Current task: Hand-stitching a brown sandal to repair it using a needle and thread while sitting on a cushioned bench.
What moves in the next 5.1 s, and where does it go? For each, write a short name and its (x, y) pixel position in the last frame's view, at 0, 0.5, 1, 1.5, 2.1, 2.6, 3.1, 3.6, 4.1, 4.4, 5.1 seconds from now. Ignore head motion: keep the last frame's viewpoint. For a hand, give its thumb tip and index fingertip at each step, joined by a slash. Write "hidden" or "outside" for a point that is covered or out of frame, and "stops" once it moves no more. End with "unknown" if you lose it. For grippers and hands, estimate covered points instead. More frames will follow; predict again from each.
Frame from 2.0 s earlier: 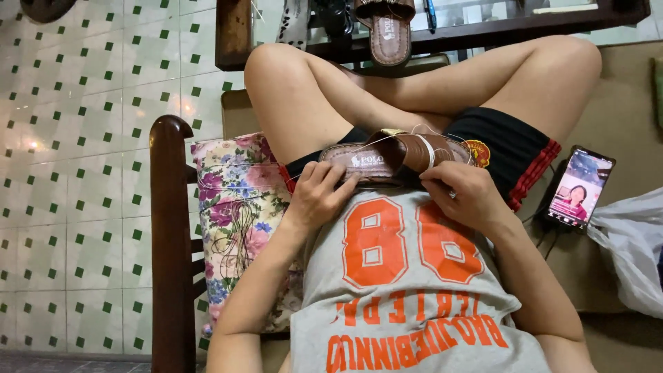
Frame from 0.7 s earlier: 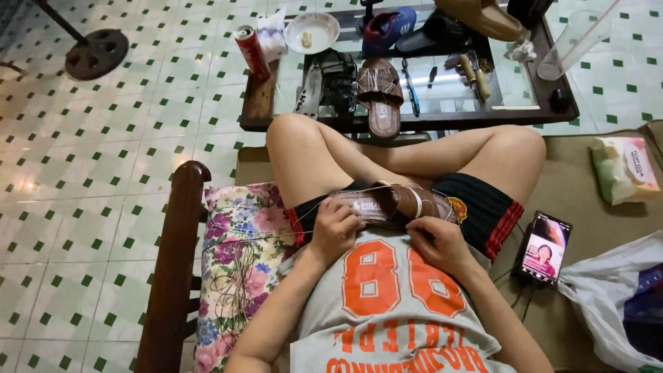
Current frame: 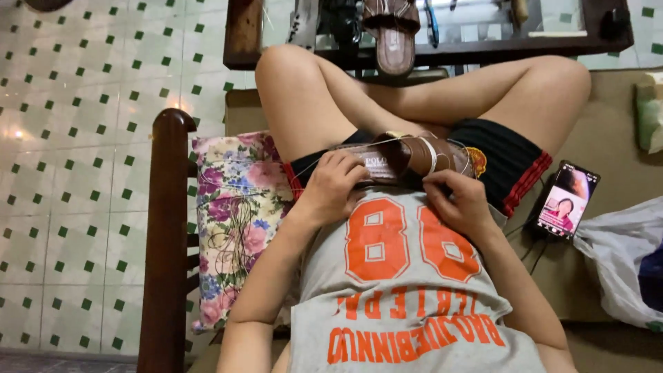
brown leather sandal: (402, 160) (401, 158) (399, 158) (399, 159) (398, 161) (400, 163) (400, 163) (399, 164) (412, 174) (417, 175) (419, 173)
white thread with needle: (431, 157) (431, 153) (430, 153) (431, 155) (384, 183) (401, 232) (402, 238) (403, 139) (405, 149) (413, 147) (434, 172)
left hand: (367, 190)/(365, 176) (375, 187)/(375, 183) (376, 182)/(370, 178) (367, 181)/(372, 181) (247, 240)/(227, 236) unknown
right hand: (427, 186)/(423, 179) (442, 166)/(438, 163) (442, 167)/(438, 163) (443, 169)/(439, 164) (419, 190)/(417, 174) (469, 187)/(465, 189) (635, 211)/(629, 202) (443, 150)/(450, 139) (446, 185)/(459, 170) (451, 183)/(463, 171) (450, 173)/(459, 164)

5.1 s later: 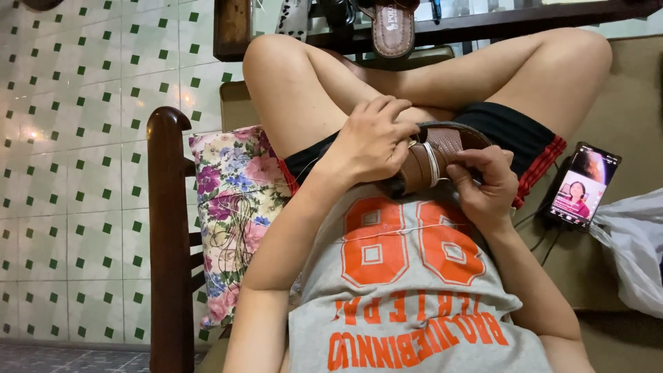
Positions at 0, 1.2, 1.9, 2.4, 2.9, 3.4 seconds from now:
brown leather sandal: (420, 162) (403, 149) stops
white thread with needle: (431, 164) (433, 148) (433, 151) (431, 153) (429, 158) (434, 157)
left hand: (402, 141)/(410, 134) (408, 181)/(423, 125) (409, 181)/(426, 126) stops
right hand: (449, 165)/(458, 155) (447, 167)/(449, 153) (447, 169)/(448, 160) (430, 178)/(450, 185) (417, 175)/(420, 171) (433, 170)/(428, 168)

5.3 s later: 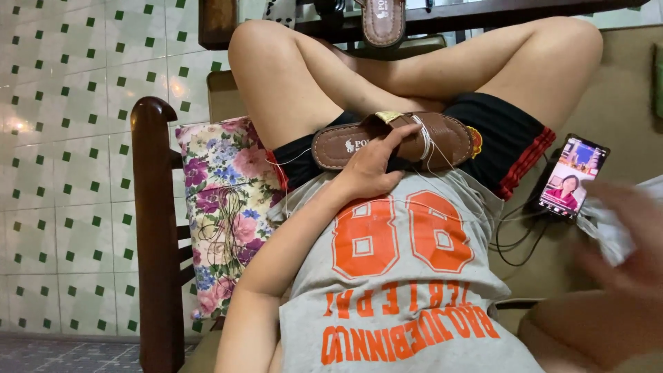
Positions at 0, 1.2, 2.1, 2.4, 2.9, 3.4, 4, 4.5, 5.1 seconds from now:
brown leather sandal: (394, 141) (396, 141) (399, 141) (394, 141) (397, 145) (399, 144) (395, 143) (394, 146) (398, 156)
white thread with needle: (456, 174) (496, 191) (482, 182) (500, 234) (445, 162) (528, 227) (435, 157) (444, 147) (448, 121)
left hand: (399, 173)/(419, 124) (403, 173)/(421, 125) (407, 172)/(425, 127) (402, 173)/(420, 129) (402, 177)/(421, 136) (404, 176)/(420, 134) (403, 168)/(399, 119) (405, 128)/(398, 133) (411, 177)/(414, 176)
right hand: (579, 247)/(582, 195) (591, 220)/(599, 181) (527, 214)/(516, 208) (662, 246)/(636, 215) (437, 191)/(443, 184) outside (441, 172)/(454, 159) (470, 158)/(457, 162) (514, 96)/(500, 105)

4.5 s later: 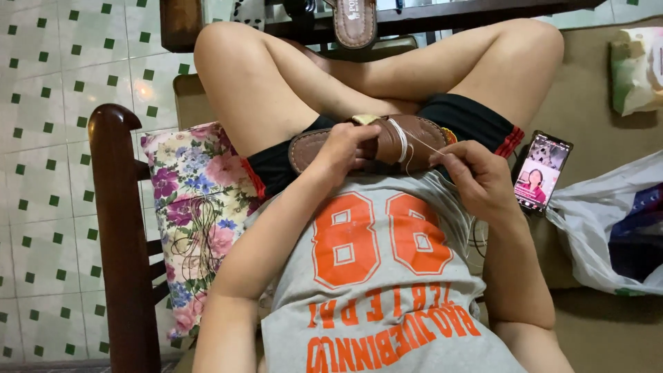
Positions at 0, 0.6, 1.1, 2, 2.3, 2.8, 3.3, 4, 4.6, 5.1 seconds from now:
brown leather sandal: (373, 145) (377, 155) (377, 153) (377, 153) (378, 149) (379, 148) (381, 148) (383, 153) (391, 231) (396, 233)
white thread with needle: (423, 145) (426, 119) (411, 90) (393, 94) (401, 117) (410, 97) (419, 87) (410, 89) (440, 142) (401, 182)
left hand: (383, 127)/(376, 132) (391, 176)/(394, 175) (377, 164)/(389, 134) (378, 170)/(387, 164) (376, 166)/(374, 168) (368, 163)/(371, 156) (367, 156)/(368, 152) (370, 174)/(367, 170) (378, 258)/(394, 252) (385, 261)/(401, 247)
right hand: (448, 156)/(436, 159) (488, 94)/(475, 103) (448, 44)/(442, 52) (402, 46)/(397, 54) (400, 72)/(397, 81) (435, 68)/(428, 78) (448, 30)/(444, 40) (440, 14)/(441, 39) (465, 98)/(474, 95) (435, 148)/(436, 133)

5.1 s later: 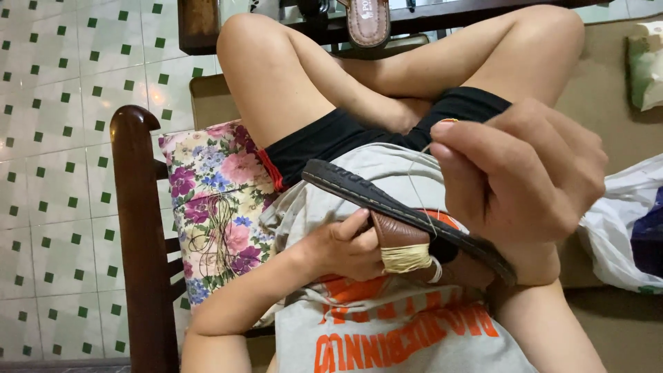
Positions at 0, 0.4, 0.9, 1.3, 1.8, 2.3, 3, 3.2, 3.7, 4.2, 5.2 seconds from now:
brown leather sandal: (407, 228) (406, 218) (411, 212) (422, 217) (408, 246) (386, 236) (376, 238) (378, 241) (372, 237) stops
white thread with needle: (412, 176) (410, 181) (427, 147) (405, 230) (405, 230) (405, 230) (405, 230) (405, 230) (417, 227) (417, 225) (403, 217)
left hand: (397, 255)/(412, 242) (402, 239)/(404, 247) (396, 239)/(402, 237) (407, 243)/(426, 224) (384, 281)/(383, 279) (367, 251)/(387, 253) (341, 253)/(357, 258) (337, 257)/(360, 263) (352, 267)/(373, 269) (361, 256)/(377, 260) (355, 260)/(373, 257)
right hand: (445, 140)/(447, 127) (447, 168)/(443, 150) (447, 73)/(445, 79) (499, 303)/(494, 215) (449, 286)/(460, 212) (415, 267)/(424, 201) (470, 256)/(447, 250) (524, 267)/(484, 242) (416, 260)/(402, 255) (414, 264)/(404, 245) (399, 267)/(405, 271)

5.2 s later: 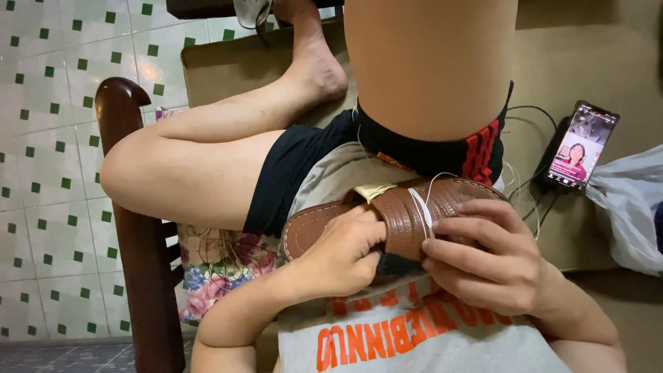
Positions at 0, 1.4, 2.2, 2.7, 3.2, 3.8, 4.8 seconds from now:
brown leather sandal: (396, 225) (393, 238) (380, 236) (397, 259) (388, 257) stops
white thread with needle: (430, 207) (537, 259) (393, 136) (460, 110) (426, 97) (435, 132) (400, 84)
left hand: (372, 253)/(390, 249) (454, 289)/(446, 255) unknown
right hand: (428, 265)/(433, 269) outside (390, 253)/(411, 250) (617, 88)/(552, 83) (488, 194)/(454, 208) (453, 223)/(444, 227) (417, 212)/(415, 212)

